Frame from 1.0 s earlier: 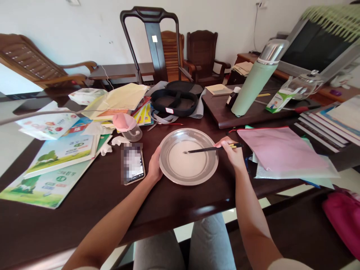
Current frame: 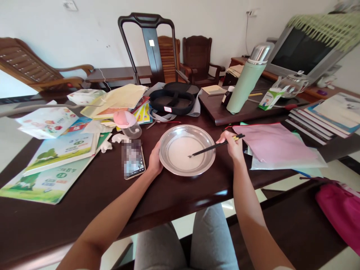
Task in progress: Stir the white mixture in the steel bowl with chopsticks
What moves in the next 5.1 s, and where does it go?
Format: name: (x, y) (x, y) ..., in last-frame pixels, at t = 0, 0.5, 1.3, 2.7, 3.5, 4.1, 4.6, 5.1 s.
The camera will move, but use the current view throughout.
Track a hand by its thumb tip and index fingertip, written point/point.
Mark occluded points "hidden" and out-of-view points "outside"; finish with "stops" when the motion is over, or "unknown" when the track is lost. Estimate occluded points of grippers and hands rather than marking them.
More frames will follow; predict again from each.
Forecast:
right hand: (225, 131)/(222, 144) (226, 129)/(222, 142) (217, 134)/(215, 142) (219, 132)/(216, 141) (217, 135)/(214, 144) (221, 132)/(216, 141) (224, 130)/(220, 141) (226, 129)/(222, 142)

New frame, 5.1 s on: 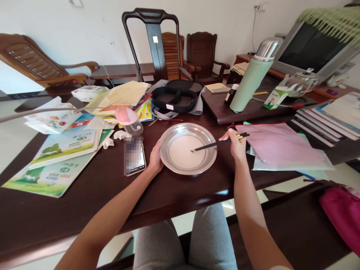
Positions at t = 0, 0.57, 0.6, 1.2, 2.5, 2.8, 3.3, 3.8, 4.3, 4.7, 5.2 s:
pair of black chopsticks: (221, 142) (215, 146) (212, 147) (212, 141) (210, 144) (219, 145) (216, 146) (213, 147) (210, 145) stops
right hand: (228, 128)/(223, 141) (221, 133)/(218, 144) (218, 135)/(216, 145) (219, 134)/(215, 141) (217, 136)/(213, 143) (225, 130)/(222, 143) (221, 133)/(218, 144) (219, 134)/(216, 145) (217, 136)/(214, 144) stops

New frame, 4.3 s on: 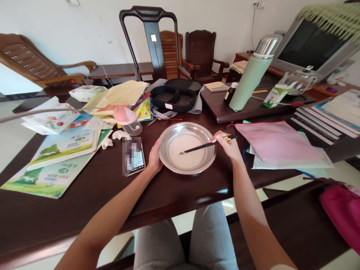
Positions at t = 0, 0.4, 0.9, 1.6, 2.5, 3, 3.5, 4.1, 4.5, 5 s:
pair of black chopsticks: (209, 145) (210, 146) (209, 145) (221, 143) (218, 141) (219, 142) (218, 144) (209, 146) stops
right hand: (216, 135)/(213, 143) (216, 136)/(213, 144) (215, 136)/(213, 144) (227, 128)/(223, 141) (224, 129)/(219, 140) (225, 129)/(221, 141) (224, 130)/(220, 142) (215, 136)/(212, 144) stops

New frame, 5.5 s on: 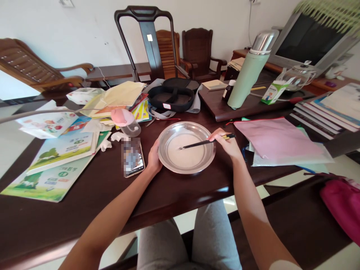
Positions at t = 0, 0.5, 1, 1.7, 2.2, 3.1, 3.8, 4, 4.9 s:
pair of black chopsticks: (208, 142) (211, 139) (217, 140) (209, 144) (208, 142) (208, 141) (213, 144) (208, 141) (215, 139)
right hand: (213, 135)/(210, 143) (217, 131)/(213, 140) (222, 128)/(217, 139) (214, 134)/(211, 143) (214, 134)/(211, 142) (214, 133)/(211, 141) (217, 131)/(215, 142) (215, 132)/(213, 141) (220, 128)/(216, 138)

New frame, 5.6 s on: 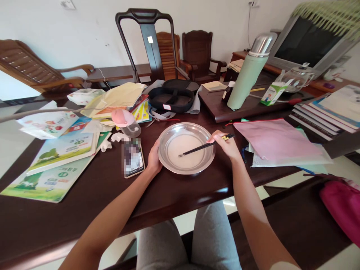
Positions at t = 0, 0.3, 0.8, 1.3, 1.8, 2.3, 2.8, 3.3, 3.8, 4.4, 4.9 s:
pair of black chopsticks: (208, 145) (215, 144) (211, 145) (207, 144) (209, 140) (215, 139) (218, 141) (215, 144) (211, 144) (210, 140) (215, 140)
right hand: (213, 135)/(210, 143) (220, 130)/(216, 142) (217, 132)/(214, 143) (213, 135)/(211, 143) (215, 132)/(211, 140) (220, 129)/(216, 139) (222, 128)/(219, 140) (220, 130)/(216, 142) (216, 133)/(214, 143) (216, 132)/(212, 140) (220, 129)/(216, 139)

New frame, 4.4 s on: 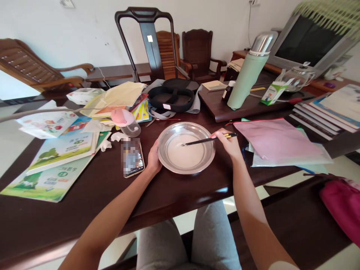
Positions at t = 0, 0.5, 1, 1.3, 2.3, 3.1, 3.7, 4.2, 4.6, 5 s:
pair of black chopsticks: (210, 140) (215, 139) (217, 140) (210, 140) (217, 139) (212, 139) (217, 141) (212, 145) (215, 143) (218, 141)
right hand: (216, 132)/(212, 139) (220, 128)/(216, 138) (223, 127)/(218, 140) (216, 131)/(213, 140) (223, 127)/(219, 139) (218, 129)/(215, 139) (222, 128)/(219, 140) (217, 131)/(215, 142) (221, 129)/(218, 142) (223, 127)/(219, 140)

